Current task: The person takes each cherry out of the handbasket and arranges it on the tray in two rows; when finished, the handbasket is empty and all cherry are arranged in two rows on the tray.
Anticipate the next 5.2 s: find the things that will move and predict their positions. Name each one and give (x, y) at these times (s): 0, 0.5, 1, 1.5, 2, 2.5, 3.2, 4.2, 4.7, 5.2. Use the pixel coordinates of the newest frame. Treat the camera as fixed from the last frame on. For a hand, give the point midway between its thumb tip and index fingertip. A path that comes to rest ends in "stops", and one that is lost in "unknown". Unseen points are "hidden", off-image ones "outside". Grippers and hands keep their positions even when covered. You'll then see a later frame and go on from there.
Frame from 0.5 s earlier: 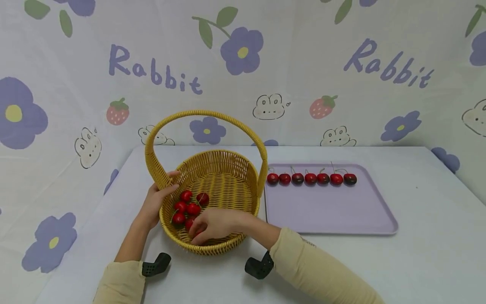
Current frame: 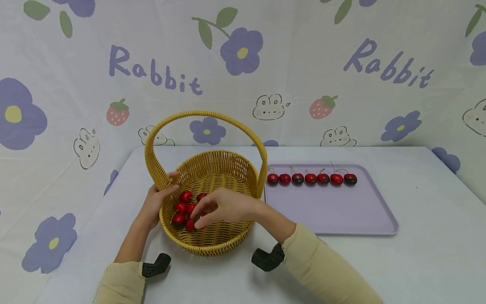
red cherry: (209, 216) (220, 203) (263, 184) (287, 167) (278, 192) (276, 201) stops
right hand: (204, 215) (222, 197) (263, 180) (287, 165) (277, 187) (276, 196) (276, 195) (289, 175) (274, 183) (236, 198)

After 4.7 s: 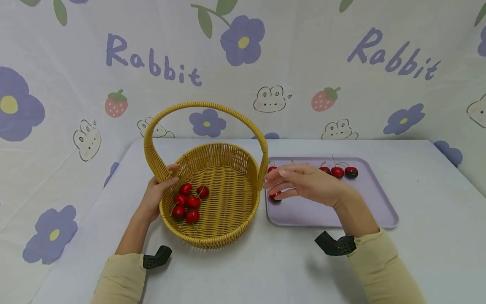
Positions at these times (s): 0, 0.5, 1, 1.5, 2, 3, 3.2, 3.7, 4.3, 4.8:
red cherry: (192, 216) (192, 216) (192, 216) (192, 216) (186, 223) (185, 224) (185, 225) (187, 220) (196, 206) (215, 202)
right hand: (274, 176) (236, 190) (215, 195) (205, 201) (199, 207) (191, 217) (189, 219) (191, 214) (202, 203) (217, 197)

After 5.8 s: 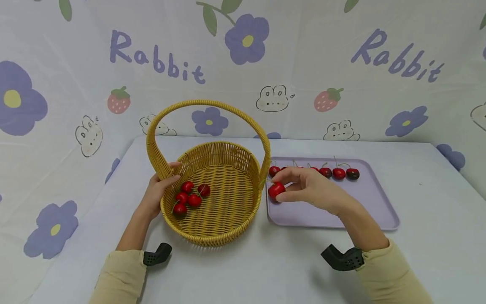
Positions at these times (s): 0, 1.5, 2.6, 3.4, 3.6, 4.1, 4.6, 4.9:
red cherry: (276, 191) (290, 195) stops
right hand: (276, 187) (289, 189) (298, 178) (288, 179) (280, 184) (255, 188) (228, 185) (222, 179)

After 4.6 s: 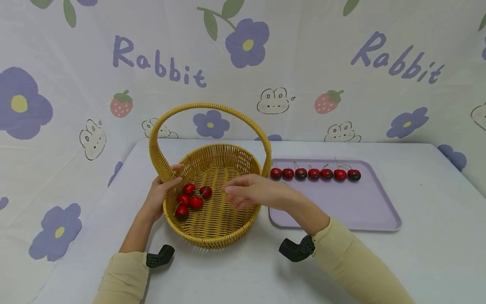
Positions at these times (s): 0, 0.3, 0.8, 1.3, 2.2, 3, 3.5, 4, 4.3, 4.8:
red cherry: (206, 193) (206, 193) (206, 193) (204, 193) (205, 199) (209, 197) (214, 193) (224, 195) (234, 197) (265, 190)
right hand: (230, 188) (224, 182) (219, 177) (213, 180) (211, 193) (214, 194) (218, 188) (228, 190) (238, 192) (265, 186)

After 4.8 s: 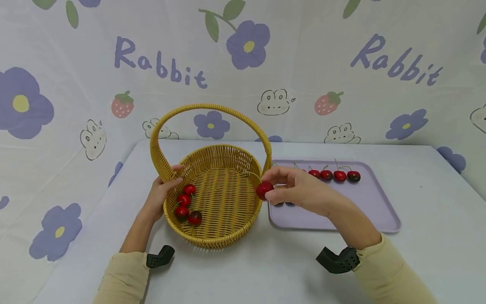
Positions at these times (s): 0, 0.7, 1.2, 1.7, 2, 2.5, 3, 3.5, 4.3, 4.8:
red cherry: (265, 191) (305, 188) (308, 196) stops
right hand: (266, 187) (304, 182) (305, 190) (304, 192) (303, 192) (303, 192) (304, 192) (308, 187) (281, 187) (244, 180)

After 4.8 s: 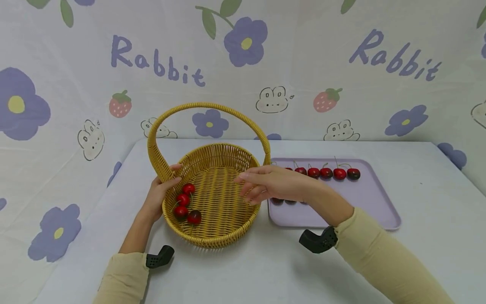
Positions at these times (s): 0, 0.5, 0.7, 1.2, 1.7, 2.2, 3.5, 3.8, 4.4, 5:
red cherry: (188, 189) (188, 189) (188, 189) (188, 189) (188, 189) (188, 189) (198, 179) (203, 177) (236, 200) (281, 220)
right hand: (243, 178) (220, 171) (217, 167) (209, 163) (202, 168) (199, 173) (202, 175) (207, 174) (237, 195) (279, 214)

